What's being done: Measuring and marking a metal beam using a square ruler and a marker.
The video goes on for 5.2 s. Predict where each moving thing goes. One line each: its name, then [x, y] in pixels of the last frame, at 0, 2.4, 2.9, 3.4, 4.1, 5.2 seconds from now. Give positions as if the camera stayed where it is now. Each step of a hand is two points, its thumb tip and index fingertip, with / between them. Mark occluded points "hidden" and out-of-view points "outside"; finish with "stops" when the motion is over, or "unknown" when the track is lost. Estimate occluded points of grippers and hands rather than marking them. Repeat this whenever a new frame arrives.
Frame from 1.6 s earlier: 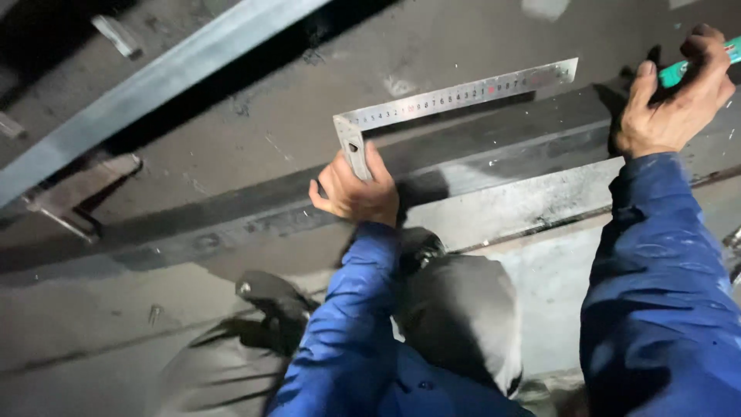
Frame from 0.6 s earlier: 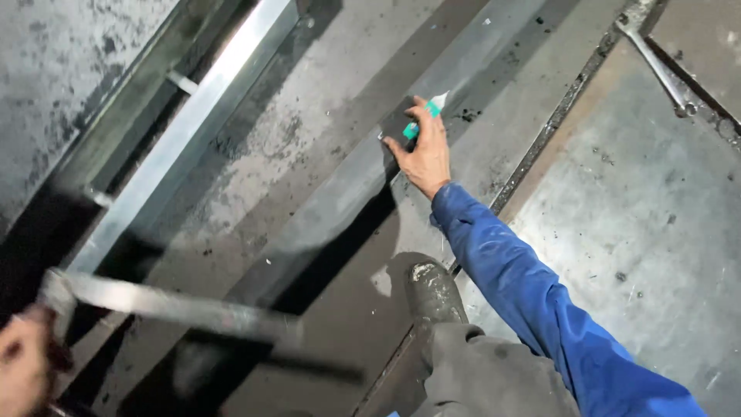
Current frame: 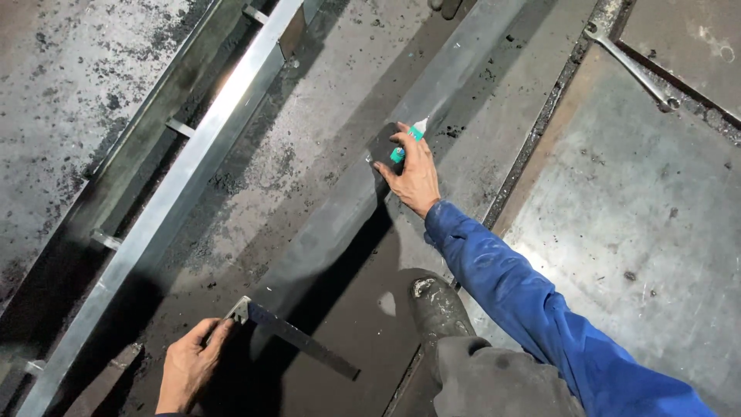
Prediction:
steel L-shaped square ruler: [284, 330] [217, 287] [221, 311] [270, 353] [235, 398] outside
green marker with white tip: [409, 141] hidden hidden hidden [399, 289] [435, 336]
long dark square metal beam: [342, 214] [262, 351] [263, 378] [292, 416] [318, 389] [371, 396]
left hand: [227, 326]/[225, 324] [213, 349]/[201, 345] [223, 376]/[209, 388] outside outside outside

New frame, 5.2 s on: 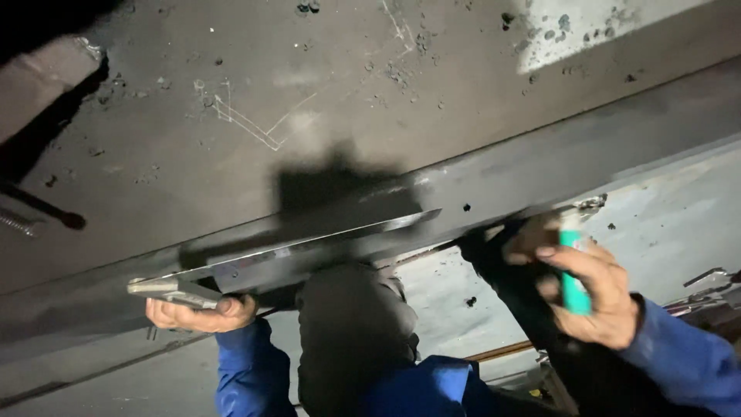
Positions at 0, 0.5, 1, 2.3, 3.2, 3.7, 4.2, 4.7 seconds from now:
steel L-shaped square ruler: [249, 261] [241, 277] [236, 271] [238, 258] [233, 222] [229, 217] [231, 210] [191, 152]
green marker with white tip: [573, 269] [538, 202] [521, 190] [527, 199] [520, 194] [518, 197] [525, 192] [545, 123]
long dark square metal beam: [388, 220] [394, 224] [394, 220] [392, 221] [377, 216] [374, 214] [374, 211] [373, 206]
left hand: [225, 307]/[168, 298] [216, 317]/[182, 291] [218, 317]/[170, 290] [216, 314]/[173, 289] [212, 295]/[160, 276] [211, 294]/[162, 270] [212, 290]/[162, 268] [109, 258]/[118, 244]
right hand: [536, 280]/[537, 258] [513, 208]/[524, 193] [496, 202]/[505, 189] [503, 207]/[512, 197] [492, 200]/[505, 188] [491, 201]/[505, 189] [500, 199]/[512, 190] [510, 156]/[526, 120]

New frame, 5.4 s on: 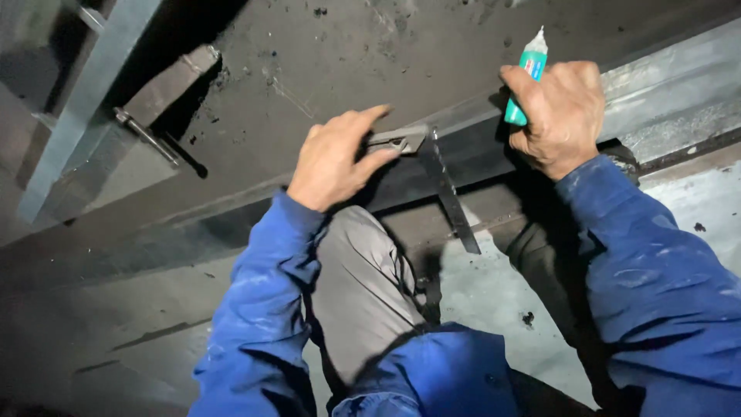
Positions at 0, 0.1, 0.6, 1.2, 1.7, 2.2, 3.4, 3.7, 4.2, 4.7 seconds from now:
steel L-shaped square ruler: [438, 171] [440, 174] [437, 169] [435, 171] [437, 162] [442, 156] [439, 150] [441, 151] [434, 149] [212, 103]
green marker with white tip: [528, 76] [528, 79] [528, 78] [530, 73] [488, 196] [498, 183] [484, 204] [485, 201] [526, 117] [544, 52]
long dark square metal beam: [411, 168] [415, 166] [413, 168] [410, 169] [407, 163] [399, 163] [409, 159] [409, 159] [402, 157] [394, 124]
left hand: [389, 151]/[378, 117] [410, 150]/[403, 115] [399, 148]/[392, 126] [405, 148]/[380, 133] [408, 136]/[379, 121] [403, 133]/[402, 115] [395, 131]/[389, 111] [397, 131]/[390, 111] [387, 130]/[385, 110] [202, 150]/[207, 147]
right hand: [516, 123]/[509, 79] [515, 124]/[509, 78] [514, 120]/[511, 75] [514, 108]/[512, 65] [474, 192]/[478, 180] [484, 184]/[487, 171] [473, 198]/[483, 200] [476, 196]/[486, 198] [514, 158]/[502, 128] [526, 36]/[536, 45]

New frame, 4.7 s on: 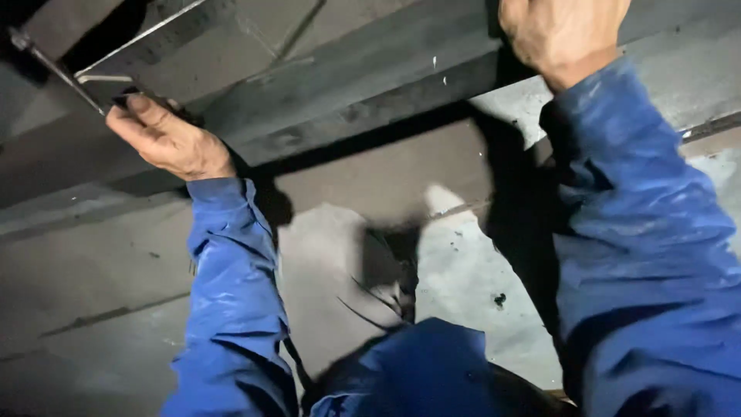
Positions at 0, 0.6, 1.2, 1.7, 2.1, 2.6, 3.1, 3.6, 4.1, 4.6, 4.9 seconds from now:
steel L-shaped square ruler: [150, 41] [168, 27] [203, 25] [175, 10] outside [158, 3] [408, 95] [418, 77] stops
green marker with white tip: [552, 12] outside [581, 19] [532, 43] [513, 50] [544, 27] [512, 55] [504, 72] [489, 78] stops
long dark square metal beam: [376, 87] [376, 81] [366, 72] stops
left hand: [139, 100]/[146, 98] [171, 79]/[130, 80] [184, 70]/[162, 81] [179, 69]/[110, 59] [174, 60]/[109, 47] [103, 63]/[63, 60] [383, 68]/[365, 27] [395, 52]/[375, 11] [394, 54]/[375, 13] [393, 53]/[377, 6] [392, 52]/[380, 2]
right hand: outside/[532, 11] outside [554, 22]/outside [501, 42]/[531, 23] [484, 49]/[508, 30] [518, 29]/[545, 11] [489, 49]/[514, 34] [478, 63]/[502, 44] [464, 67]/[485, 54] stops

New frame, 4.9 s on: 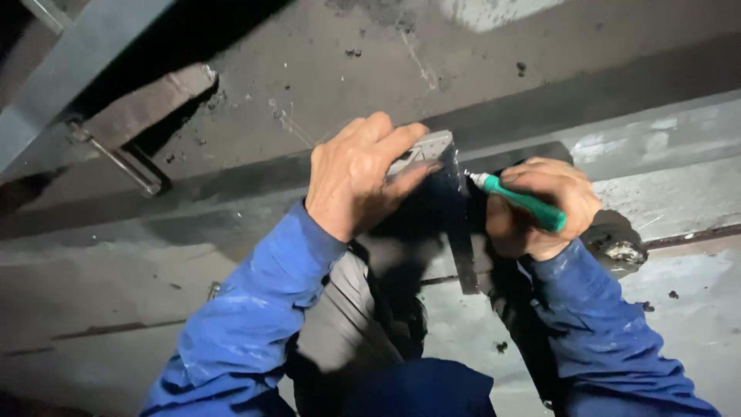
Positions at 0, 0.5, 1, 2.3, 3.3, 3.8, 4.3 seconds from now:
steel L-shaped square ruler: [455, 197] [452, 193] [453, 194] [352, 183] [348, 198] stops
green marker with white tip: [519, 200] [509, 200] [504, 201] hidden [540, 146] [542, 144] [580, 145]
left hand: [429, 167]/[423, 130] [434, 166]/[420, 130] [434, 167]/[421, 132] [320, 141]/[301, 130] [311, 151]/[296, 144] [316, 154]/[293, 142] [323, 150]/[297, 139]
right hand: [499, 184]/[519, 177] [494, 196]/[510, 179] [487, 189]/[503, 179] unknown

